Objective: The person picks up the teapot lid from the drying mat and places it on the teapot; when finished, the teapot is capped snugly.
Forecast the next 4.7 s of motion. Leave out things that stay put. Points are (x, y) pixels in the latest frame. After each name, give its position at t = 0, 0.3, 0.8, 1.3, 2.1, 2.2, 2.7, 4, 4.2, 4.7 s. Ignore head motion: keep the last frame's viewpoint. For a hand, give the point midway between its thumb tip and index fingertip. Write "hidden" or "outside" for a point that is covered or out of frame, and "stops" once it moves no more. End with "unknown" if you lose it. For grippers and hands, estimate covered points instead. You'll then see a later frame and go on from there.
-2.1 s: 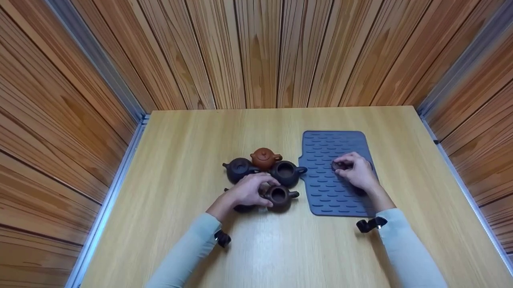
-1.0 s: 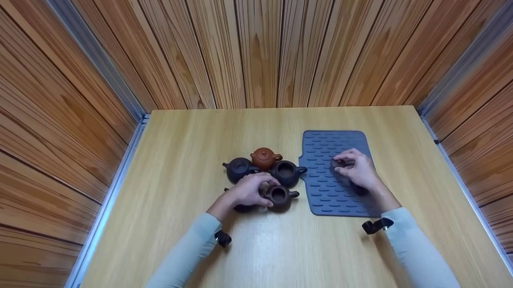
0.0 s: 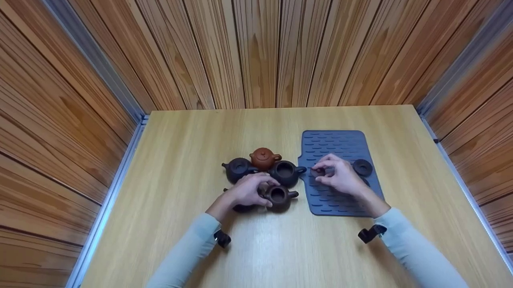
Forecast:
brown teapot lid: (318, 171) (310, 173) (300, 175) (289, 184) (279, 192) stops
left hand: (279, 196) (279, 196) (279, 196) (279, 196) (279, 195) (279, 195) (279, 196) (279, 195) (278, 193) (267, 194)
right hand: (318, 175) (310, 177) (300, 179) (290, 187) (282, 194) stops

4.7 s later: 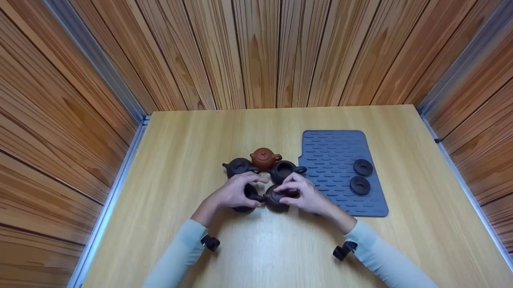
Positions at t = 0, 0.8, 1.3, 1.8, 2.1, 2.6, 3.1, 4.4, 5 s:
left hand: (268, 194) (253, 196) stops
right hand: (281, 197) (281, 197) (286, 196) (308, 191) (322, 188) (345, 185) (359, 184) (363, 184) (364, 179)

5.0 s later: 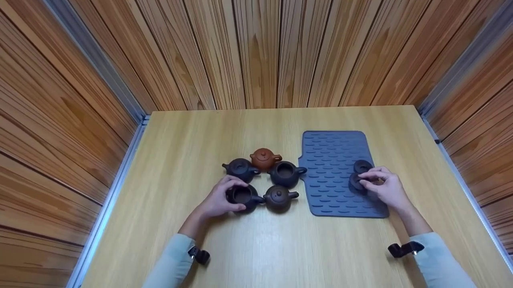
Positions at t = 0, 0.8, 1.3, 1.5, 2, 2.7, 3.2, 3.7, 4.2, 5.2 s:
black teapot lid: (358, 182) (344, 175) (326, 175) (317, 174) (297, 175) (264, 183) (251, 188) (246, 191) (245, 194) (242, 194)
right hand: (364, 180) (348, 174) (329, 174) (321, 174) (300, 175) (267, 183) (253, 188) (249, 191) (249, 195) (246, 194)

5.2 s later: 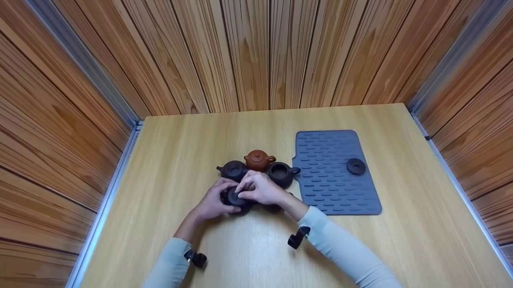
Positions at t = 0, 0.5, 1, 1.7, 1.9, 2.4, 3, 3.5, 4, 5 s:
right hand: (241, 195) (241, 195) (244, 199) (244, 197) (244, 197) (246, 193) (261, 181) (283, 169) (306, 160) (355, 154)

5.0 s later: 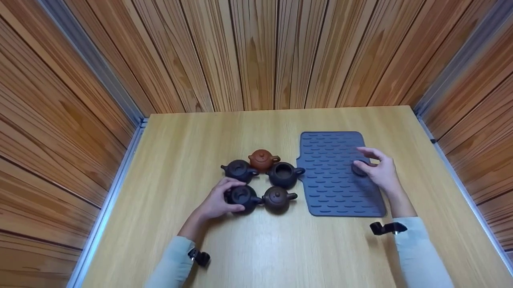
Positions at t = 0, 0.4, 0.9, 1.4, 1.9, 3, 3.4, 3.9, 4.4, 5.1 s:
left hand: (250, 197) (250, 197) (250, 197) (250, 196) (250, 196) (255, 181) (267, 175) (279, 171) stops
right hand: (360, 155) (362, 162) (367, 165) (364, 166) stops

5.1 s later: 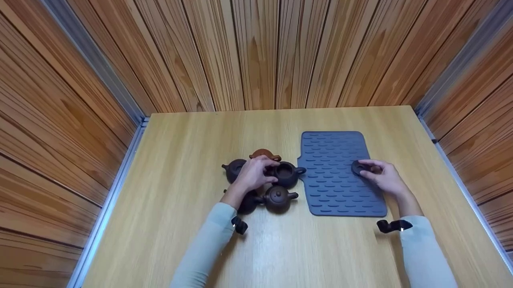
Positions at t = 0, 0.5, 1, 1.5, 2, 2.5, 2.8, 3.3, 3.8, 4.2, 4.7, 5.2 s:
black teapot lid: (361, 168) (361, 168) (361, 167) (360, 166) (351, 165) (334, 163) (323, 160) (307, 159) (296, 160) (290, 163) (286, 169) (285, 170)
right hand: (363, 167) (365, 167) (366, 167) (364, 166) (357, 166) (339, 163) (328, 161) (312, 160) (301, 161) (295, 164) (291, 168) (290, 169)

